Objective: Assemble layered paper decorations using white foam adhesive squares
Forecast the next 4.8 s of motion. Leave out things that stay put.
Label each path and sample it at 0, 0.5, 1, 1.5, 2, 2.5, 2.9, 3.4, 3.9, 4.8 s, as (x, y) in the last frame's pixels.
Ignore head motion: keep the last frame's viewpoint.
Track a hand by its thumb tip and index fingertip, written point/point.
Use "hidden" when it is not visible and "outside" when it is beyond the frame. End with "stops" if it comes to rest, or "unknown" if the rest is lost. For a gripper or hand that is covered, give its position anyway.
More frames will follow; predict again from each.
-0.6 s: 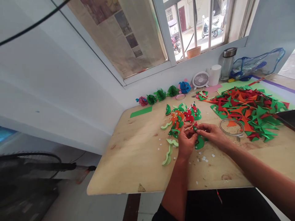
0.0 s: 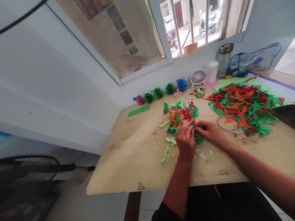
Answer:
layered green and red paper decoration: (197, 133) (196, 134) (197, 134) (197, 135) (196, 135) (197, 135) (197, 135) (196, 134) (197, 129) (193, 121)
left hand: (193, 130)/(194, 127) (192, 130)/(194, 128) (192, 130)/(194, 129) (191, 129)/(193, 128) (191, 130)/(194, 130) (192, 130)/(195, 128) (192, 130)/(194, 132) (187, 128)/(188, 128) (187, 127)/(191, 130) (191, 127)/(191, 126)
right hand: (195, 129)/(195, 130) (195, 130)/(195, 132) (195, 131)/(195, 132) (195, 130)/(195, 133) (195, 130)/(196, 133) (196, 130)/(196, 132) (195, 131)/(195, 133) (195, 129)/(195, 131) (198, 123)/(198, 124) (194, 126)/(194, 127)

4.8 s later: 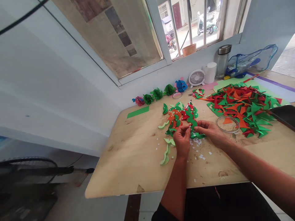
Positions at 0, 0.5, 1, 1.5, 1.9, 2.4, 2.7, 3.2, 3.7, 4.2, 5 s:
left hand: (190, 128)/(190, 127) (190, 131)/(192, 132) (192, 130)/(193, 127) (191, 131)/(194, 128) (189, 130)/(191, 129) (190, 130)/(192, 130) (184, 127)/(187, 125) (180, 126)/(182, 124) (191, 129)/(191, 122) (193, 130)/(191, 127) (175, 128)/(175, 125)
right hand: (194, 128)/(193, 129) (195, 125)/(196, 126) (194, 127)/(195, 128) (193, 128)/(196, 131) (193, 128)/(194, 128) (195, 127)/(195, 127) (194, 129)/(197, 130) (196, 131)/(193, 127) (195, 131)/(192, 131) (194, 131)/(195, 133) (198, 123)/(199, 127)

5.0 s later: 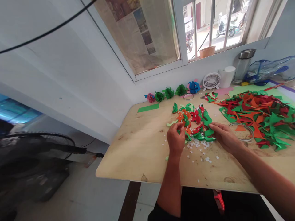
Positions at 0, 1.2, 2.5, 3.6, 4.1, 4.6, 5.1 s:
layered green and red paper decoration: (208, 123) (207, 122) (205, 124) (213, 122) (214, 120) (211, 121) (209, 124)
green wavy paper cutout: (179, 130) (204, 123) (201, 128) (199, 132) hidden hidden hidden
green paper cutout with foam squares: hidden hidden hidden hidden (186, 122) (191, 123) (207, 123)
left hand: (184, 128)/(185, 124) (208, 133)/(205, 132) (203, 130)/(199, 129) (197, 133)/(195, 131) (190, 132)/(194, 125) (190, 125)/(189, 124) (209, 126)/(206, 127)
right hand: (209, 125)/(209, 130) (208, 126)/(207, 129) (205, 127)/(202, 130) (215, 123)/(211, 126) (216, 121)/(213, 124) (212, 124)/(211, 127) (208, 129)/(207, 129)

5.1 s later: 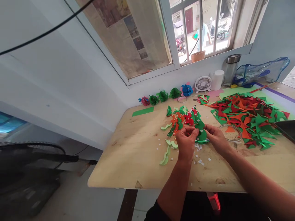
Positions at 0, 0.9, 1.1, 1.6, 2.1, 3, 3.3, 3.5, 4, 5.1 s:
left hand: (199, 129)/(197, 131) (198, 128)/(196, 130) (197, 128)/(195, 131) (197, 128)/(194, 129) (196, 128)/(189, 127) (198, 128)/(193, 129) (198, 129)/(192, 130) (198, 129)/(193, 130) (199, 129)/(193, 130) (194, 126)/(187, 127)
right hand: (198, 132)/(198, 133) (199, 131)/(199, 133) (199, 131)/(197, 133) (199, 131)/(197, 134) (198, 132)/(196, 133) (200, 132)/(204, 125) (200, 133)/(204, 128) (201, 134)/(204, 132) (201, 134)/(202, 133) (200, 131)/(200, 135)

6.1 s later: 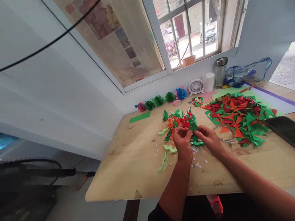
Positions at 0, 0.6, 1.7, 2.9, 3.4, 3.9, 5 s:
layered green and red paper decoration: (194, 130) (197, 133) (198, 136) (200, 137) (198, 135) (198, 134) (190, 135)
green paper cutout with foam squares: (194, 131) (197, 135) (198, 138) (200, 138) (198, 137) (198, 137) (190, 136)
left hand: (191, 130)/(186, 131) (196, 133)/(191, 132) (199, 136)/(192, 134) (198, 137)/(195, 136) (196, 136)/(194, 134) (196, 134)/(194, 132) (188, 130)/(188, 129)
right hand: (194, 132)/(195, 134) (197, 129)/(194, 129) (200, 127)/(196, 129) (199, 125)/(196, 128) (196, 129)/(194, 125) (196, 128)/(195, 125) (192, 133)/(192, 132)

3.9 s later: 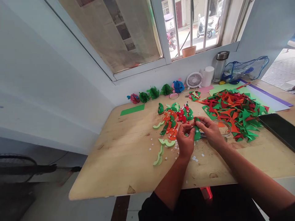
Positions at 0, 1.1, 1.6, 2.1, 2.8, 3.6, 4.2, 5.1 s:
layered green and red paper decoration: (197, 129) (189, 130) (192, 131) (193, 133) (193, 133) (191, 135) (191, 132) (192, 132)
green paper cutout with foam squares: (197, 131) (189, 131) (193, 134) (194, 135) (193, 135) (191, 136) (191, 133) (192, 133)
left hand: (195, 129)/(192, 127) (187, 125)/(186, 124) (190, 128)/(190, 126) (191, 129)/(191, 127) (192, 128)/(191, 126) (188, 126)/(189, 127) stops
right hand: (196, 123)/(195, 120) (191, 128)/(191, 127) (193, 127)/(193, 128) (195, 127)/(195, 129) (196, 125)/(195, 126) (193, 128)/(192, 127) (192, 130)/(192, 131) (193, 130)/(192, 131)

